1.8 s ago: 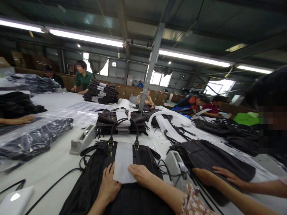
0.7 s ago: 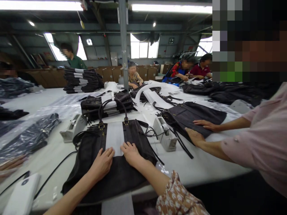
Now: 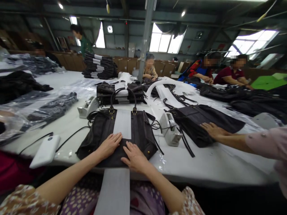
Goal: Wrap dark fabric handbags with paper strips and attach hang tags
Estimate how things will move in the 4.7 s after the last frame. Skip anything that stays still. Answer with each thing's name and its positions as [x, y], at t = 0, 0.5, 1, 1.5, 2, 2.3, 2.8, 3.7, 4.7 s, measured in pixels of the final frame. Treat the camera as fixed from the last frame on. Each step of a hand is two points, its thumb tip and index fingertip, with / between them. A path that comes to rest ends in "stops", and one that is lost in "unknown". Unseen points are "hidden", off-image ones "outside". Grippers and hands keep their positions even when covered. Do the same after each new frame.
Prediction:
dark fabric handbag: [120, 139] [120, 139] [120, 139] [120, 139] [121, 139] [119, 130] [116, 132] [113, 127] [120, 137]
left hand: [118, 143]/[123, 137] [116, 171]/[129, 143] [118, 171]/[129, 144] [116, 170]/[127, 145] [97, 137]/[95, 129] [82, 122]/[81, 121] [83, 120]/[83, 119] [85, 113]/[83, 110] [93, 142]/[90, 139]
right hand: [122, 158]/[123, 146] [124, 176]/[119, 169] [124, 179]/[121, 173] [149, 163]/[148, 153] [149, 137]/[150, 138] [158, 124]/[157, 128] [133, 145]/[137, 129] [138, 142]/[135, 136] [145, 140]/[148, 140]

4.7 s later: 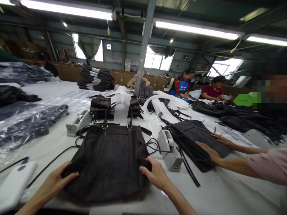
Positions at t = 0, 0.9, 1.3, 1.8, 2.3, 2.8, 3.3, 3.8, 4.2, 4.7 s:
dark fabric handbag: [111, 162] [113, 155] [112, 156] [113, 155] [114, 151] [111, 152] [111, 154] [113, 154] [114, 155] [111, 156]
left hand: [77, 173]/[73, 168] [76, 158]/[72, 162] [80, 171]/[92, 167] [113, 181]/[125, 165] [112, 180]/[125, 165] [112, 180]/[124, 165] [84, 188]/[96, 170] [85, 187]/[97, 169] [83, 183]/[93, 169] [93, 179]/[97, 157]
right hand: [142, 168]/[145, 167] [147, 150]/[149, 153] [146, 151]/[148, 154] [147, 151]/[149, 154] [122, 153]/[121, 144] [115, 157]/[113, 147] [116, 155]/[113, 146] [114, 154]/[112, 146] [123, 162]/[120, 152] [134, 166]/[136, 150]

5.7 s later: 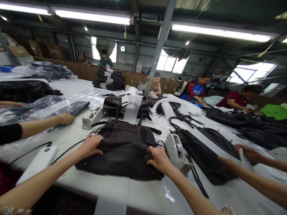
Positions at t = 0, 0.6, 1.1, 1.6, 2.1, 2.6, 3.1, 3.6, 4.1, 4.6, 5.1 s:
left hand: [102, 151]/[103, 142] [102, 143]/[98, 142] [101, 161]/[108, 142] [95, 162]/[100, 145] [102, 160]/[109, 140] [113, 159]/[114, 154] [113, 158]/[110, 155] [114, 156]/[114, 159] [95, 161]/[96, 149] [88, 150]/[89, 153] [80, 154]/[89, 152]
right hand: [149, 161]/[150, 154] [128, 168]/[131, 145] [126, 160]/[129, 155] [126, 157]/[130, 154] [126, 166]/[128, 154] [148, 171]/[144, 149] [149, 167]/[152, 158] [143, 160]/[141, 163] [138, 163]/[139, 154] [143, 165]/[139, 157] [158, 166]/[151, 163]

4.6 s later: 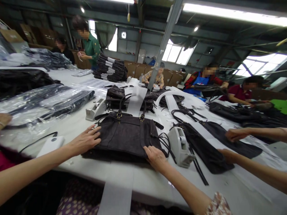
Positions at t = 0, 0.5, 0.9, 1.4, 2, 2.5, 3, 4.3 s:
left hand: [95, 141]/[96, 144] [87, 145]/[96, 143] [83, 147]/[99, 141] [84, 148]/[100, 143] [91, 149]/[93, 150] [92, 156]/[108, 148] stops
right hand: [148, 156]/[144, 148] [162, 157]/[156, 155] [164, 159]/[153, 150] [157, 161]/[153, 151] [158, 162]/[151, 152] [155, 165]/[151, 155] [141, 145]/[145, 148] [119, 150]/[122, 137]

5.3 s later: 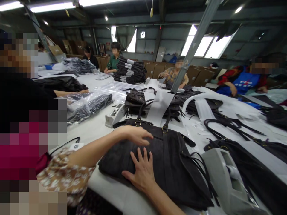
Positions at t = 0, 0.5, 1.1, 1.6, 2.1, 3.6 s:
dark fabric handbag: [150, 162] [150, 162] [150, 147] [151, 145] [151, 149] [152, 150]
left hand: [150, 145]/[155, 141] [175, 146]/[166, 151] [182, 165]/[190, 169] [187, 165]/[195, 169] [190, 168]/[192, 157] [187, 212]/[210, 204]
right hand: [124, 173]/[132, 152] [129, 172]/[132, 156] [206, 182]/[196, 176] [183, 149]/[179, 142] [190, 150]/[185, 146] outside/[199, 204]

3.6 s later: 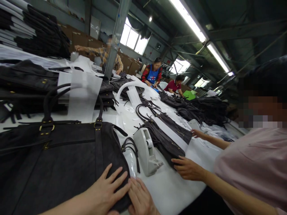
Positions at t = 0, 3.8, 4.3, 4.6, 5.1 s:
white paper strip: [83, 99] [66, 166] [66, 167] [67, 168] [72, 160]
right hand: [135, 196]/[127, 187] [85, 191]/[67, 184] [88, 194]/[66, 189] [80, 199]/[67, 190] [83, 195]/[66, 191]

